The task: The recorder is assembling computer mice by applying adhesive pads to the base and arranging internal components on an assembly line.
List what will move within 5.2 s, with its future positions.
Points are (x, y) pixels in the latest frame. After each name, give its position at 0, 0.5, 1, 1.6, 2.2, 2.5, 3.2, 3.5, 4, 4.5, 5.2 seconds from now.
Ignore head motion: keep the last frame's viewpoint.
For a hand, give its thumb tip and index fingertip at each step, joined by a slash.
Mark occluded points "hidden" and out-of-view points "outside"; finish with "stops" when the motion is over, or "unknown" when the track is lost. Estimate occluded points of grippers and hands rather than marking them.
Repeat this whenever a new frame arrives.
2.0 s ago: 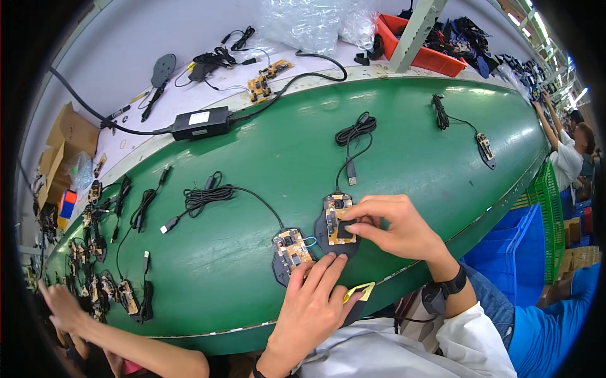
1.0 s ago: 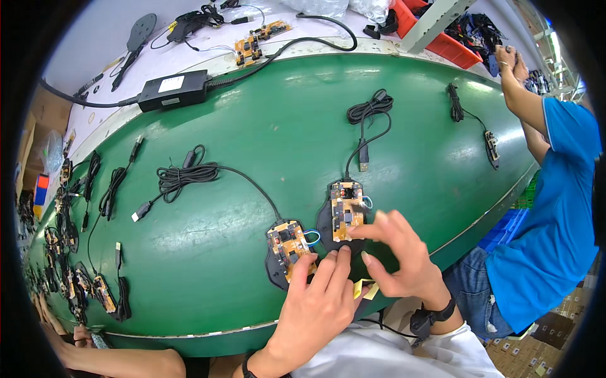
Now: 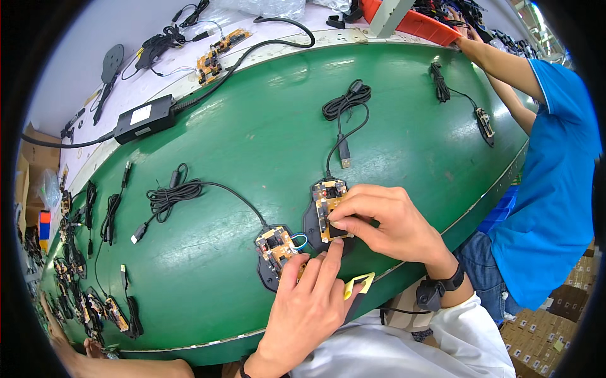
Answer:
wired mouse base with circuit board: (329, 213) (332, 212) (334, 211) (336, 208) (344, 213) stops
wired mouse base with circuit board: (277, 254) (277, 254) (277, 254) (277, 254) (277, 254) (277, 254) (277, 254) (277, 254) (277, 270) stops
black pad sheet with yellow backing: (356, 292) (359, 289) (359, 292) (324, 329) (237, 355) (238, 357) (240, 346) (319, 340) (313, 333) stops
small black adhesive pad: (337, 228) (338, 224) (341, 221) (344, 220) stops
small black adhesive pad: hidden hidden hidden hidden hidden hidden hidden (322, 258) (289, 279) (289, 279) (292, 271)
left hand: (352, 288)/(329, 286) (353, 285)/(328, 281) (355, 289)/(329, 283) (322, 329)/(300, 331) (235, 343)/(233, 344) (237, 344)/(234, 347) (225, 333)/(222, 346) (317, 341)/(299, 338) (306, 326)/(283, 328) (309, 325)/(284, 328) (309, 321)/(286, 321)
right hand: (340, 224)/(336, 214) (346, 224)/(340, 214) (342, 216)/(350, 159) (338, 238)/(335, 196) (262, 343)/(246, 332) (257, 346)/(245, 339) outside (339, 276)/(338, 261) (302, 275)/(292, 263) (300, 277)/(292, 265) (303, 268)/(296, 256)

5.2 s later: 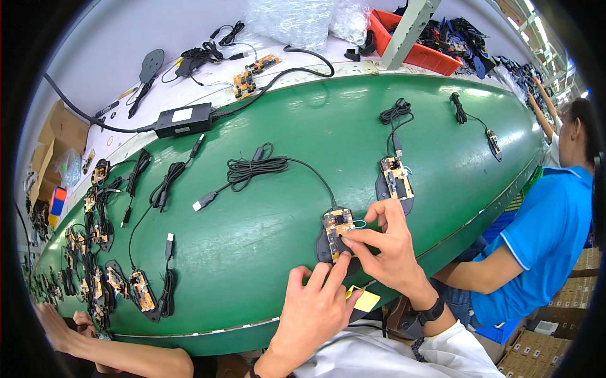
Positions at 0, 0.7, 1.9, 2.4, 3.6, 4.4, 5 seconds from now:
wired mouse base with circuit board: (339, 236) (342, 236) hidden (368, 247) stops
wired mouse base with circuit board: (143, 292) (143, 292) (143, 292) (143, 292) (143, 292) (156, 270) (169, 254)
wired mouse base with circuit board: (116, 279) (116, 279) (116, 279) (116, 279) (116, 279) (145, 304) (262, 265)
black pad sheet with yellow backing: (361, 302) (361, 305) (299, 338) (260, 330) (299, 359) (198, 311) (247, 304)
small black adhesive pad: (346, 243) (346, 245) hidden (377, 248) stops
left hand: (354, 294)/(333, 295) (356, 294)/(332, 292) (302, 340)/(285, 340) (259, 328)/(248, 327) (282, 361)/(274, 357) (174, 300)/(175, 303) (227, 284)/(220, 291)
right hand: (352, 244)/(350, 229) (357, 242)/(369, 198) (279, 160)/(276, 141) (277, 341)/(248, 314) (193, 280)/(181, 278) (263, 256)/(250, 248) (346, 155)/(329, 150)

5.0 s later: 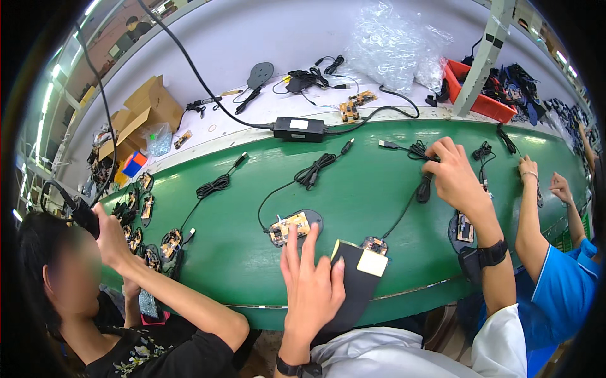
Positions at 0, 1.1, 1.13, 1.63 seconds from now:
wired mouse base with circuit board: (294, 228) (321, 249) stops
wired mouse base with circuit board: (374, 249) (378, 259) (379, 259) (391, 249)
black pad sheet with yellow backing: (353, 283) (343, 306) (342, 305) (362, 303)
left hand: (340, 263)/(328, 271) (331, 298)/(317, 303) (328, 297)/(314, 302) (344, 300)/(341, 295)
right hand: (440, 175)/(429, 171) (373, 282)/(386, 239) (375, 281)/(386, 238) (390, 304)/(385, 264)

